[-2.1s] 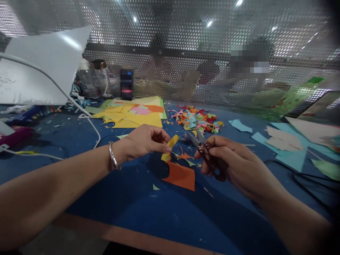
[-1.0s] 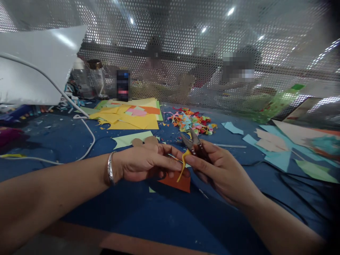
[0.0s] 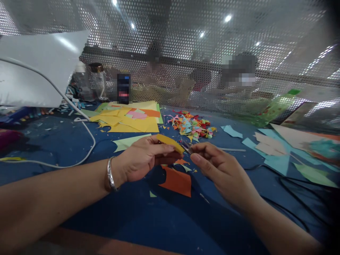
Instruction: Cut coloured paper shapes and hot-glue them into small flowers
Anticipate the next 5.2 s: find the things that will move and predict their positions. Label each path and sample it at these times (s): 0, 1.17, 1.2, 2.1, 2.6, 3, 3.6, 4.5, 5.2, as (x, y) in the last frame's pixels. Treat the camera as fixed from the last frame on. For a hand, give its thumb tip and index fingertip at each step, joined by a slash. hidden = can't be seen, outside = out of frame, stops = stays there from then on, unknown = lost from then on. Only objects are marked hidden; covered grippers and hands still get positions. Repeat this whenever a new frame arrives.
dark-handled thread snips: (191, 150) (190, 153) (190, 153) (189, 155) stops
yellow paper piece: (170, 142) (170, 142) (170, 142) (170, 144) (171, 147) (172, 148) (174, 151) (176, 155) (177, 157)
left hand: (181, 148)/(181, 146) (182, 147)/(180, 146) (182, 147)/(180, 147) (183, 150)/(181, 150) (183, 154)/(183, 154) (185, 155)/(183, 155) (186, 159)/(183, 158) (185, 158)/(182, 160) (187, 160)/(183, 162)
right hand: (190, 153)/(187, 153) (189, 155)/(186, 160) (189, 155)/(186, 160) (190, 157)/(188, 163) (189, 158)/(187, 163) (188, 158)/(187, 165) (187, 160)/(186, 168) stops

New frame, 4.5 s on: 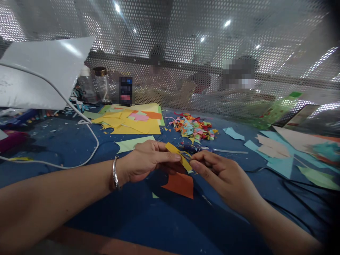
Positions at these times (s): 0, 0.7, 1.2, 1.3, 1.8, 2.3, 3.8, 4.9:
dark-handled thread snips: (191, 158) (191, 158) (190, 159) (190, 159) (191, 158) (191, 158) (191, 162) (201, 160)
yellow paper piece: (179, 156) (180, 158) (181, 159) (182, 161) (181, 160) (185, 162) (189, 175) (145, 168)
thin yellow paper strip: hidden hidden hidden hidden hidden hidden (181, 157) (177, 169)
left hand: (188, 159)/(185, 161) (190, 161)/(186, 163) (192, 163)/(187, 166) (193, 165)/(187, 168) (185, 156)/(178, 156) (191, 160)/(178, 160) (191, 169)/(179, 167) (160, 157)/(158, 156)
right hand: (189, 161)/(189, 170) (189, 162)/(189, 171) (188, 162)/(188, 171) (188, 162)/(188, 170) (190, 161)/(189, 169) (190, 161)/(189, 170) (188, 165)/(189, 176) (192, 162)/(198, 166)

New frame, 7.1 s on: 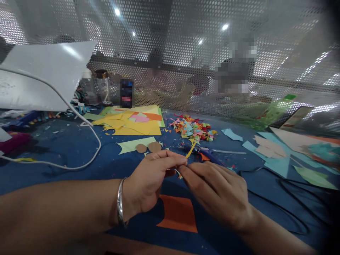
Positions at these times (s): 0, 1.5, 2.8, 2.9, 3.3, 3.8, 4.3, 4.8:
thin yellow paper strip: (190, 151) (183, 152) (181, 154) (180, 155) (182, 158) (184, 158) (185, 158) (184, 164)
left hand: (188, 159)/(183, 164) (192, 156)/(178, 152) (183, 160)/(178, 152) (184, 162)/(179, 153) (184, 166)/(178, 150) (187, 169)/(180, 152) (189, 171)/(182, 152) (186, 175)/(184, 157)
right hand: (189, 175)/(177, 169) (186, 168)/(182, 172) (185, 161)/(185, 164) (185, 160)/(185, 164) (182, 161)/(184, 163) (182, 160)/(186, 161) (183, 159)/(187, 159) (184, 158)/(188, 158)

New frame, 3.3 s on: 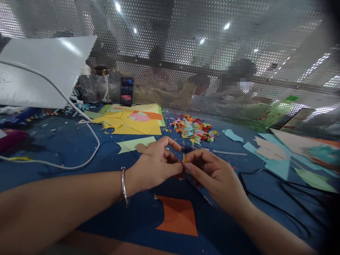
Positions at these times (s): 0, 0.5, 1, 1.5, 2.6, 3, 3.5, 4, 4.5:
thin yellow paper strip: (184, 159) (186, 160) (186, 160) (186, 166) (171, 140) (173, 146) (173, 148) (177, 146) (171, 144)
thin blue stick: (199, 189) (200, 189) (201, 189) (201, 190) hidden hidden (226, 197) (209, 183) (194, 172)
small orange and green paper flower: hidden hidden hidden hidden (168, 167) (182, 149) (179, 153) (173, 157) (167, 160)
left hand: (186, 168)/(180, 151) (189, 171)/(182, 153) (191, 174)/(183, 153) (187, 178)/(185, 158) (176, 145)/(170, 141) (177, 154)/(173, 149) (177, 155)/(175, 151) (182, 154)/(178, 147) (175, 150)/(175, 146)
right hand: (183, 163)/(186, 165) (183, 162)/(187, 163) (184, 161)/(188, 161) (186, 160)/(189, 160) (194, 179)/(194, 184) (198, 170)/(201, 177) (201, 165)/(197, 165) (195, 169)/(191, 169) (194, 171)/(190, 172)

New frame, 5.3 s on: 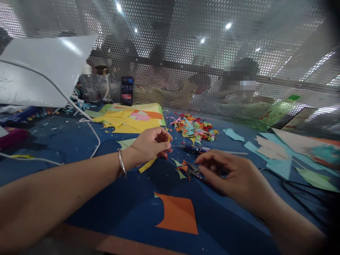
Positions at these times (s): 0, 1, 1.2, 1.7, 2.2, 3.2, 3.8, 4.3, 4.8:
thin yellow paper strip: (169, 140) (175, 166) (175, 169) (176, 173) (172, 171) (175, 172) (176, 164) hidden hidden
thin blue stick: (207, 178) (196, 170) (192, 170) (192, 171) (190, 171) (190, 173) (190, 170) (190, 172) (191, 169)
left hand: (171, 145)/(170, 141) (182, 149)/(177, 161) (184, 154)/(177, 164) (185, 166)/(176, 170) (181, 170)/(180, 168) (183, 167)/(184, 157) (179, 168)/(177, 160) (180, 169)/(174, 162) (179, 167)/(175, 154)
right hand: (200, 166)/(195, 167) (198, 170)/(194, 172) (198, 172)/(193, 174) (199, 173)/(194, 175) (193, 173)/(191, 177) (195, 175)/(194, 179) (193, 172)/(192, 178) (193, 173)/(194, 180) (194, 170)/(195, 176)

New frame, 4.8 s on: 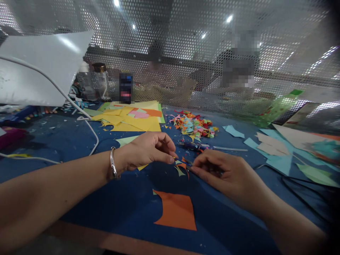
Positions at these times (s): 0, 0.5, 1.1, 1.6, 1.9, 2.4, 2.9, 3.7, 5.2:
thin yellow paper strip: hidden hidden hidden hidden hidden (179, 148) (175, 147) (178, 145) (173, 154)
thin blue stick: (189, 166) (189, 164) (198, 159) (211, 147) (239, 134) (257, 150) (258, 153) (256, 156) (201, 160)
left hand: (177, 164)/(173, 151) (180, 159)/(175, 149) (174, 144)/(169, 140) (175, 144)/(171, 139) (177, 147)/(174, 139) (179, 151)/(177, 142) (179, 150)/(176, 140) (178, 147)/(173, 135) (173, 151)/(174, 140)
right hand: (192, 167)/(193, 173) (191, 165)/(193, 172) (199, 160)/(200, 170) (209, 149)/(209, 154) (225, 144)/(227, 148) (223, 152)/(221, 149) (220, 153)/(217, 152) (219, 154)/(215, 152) (199, 155)/(209, 166)

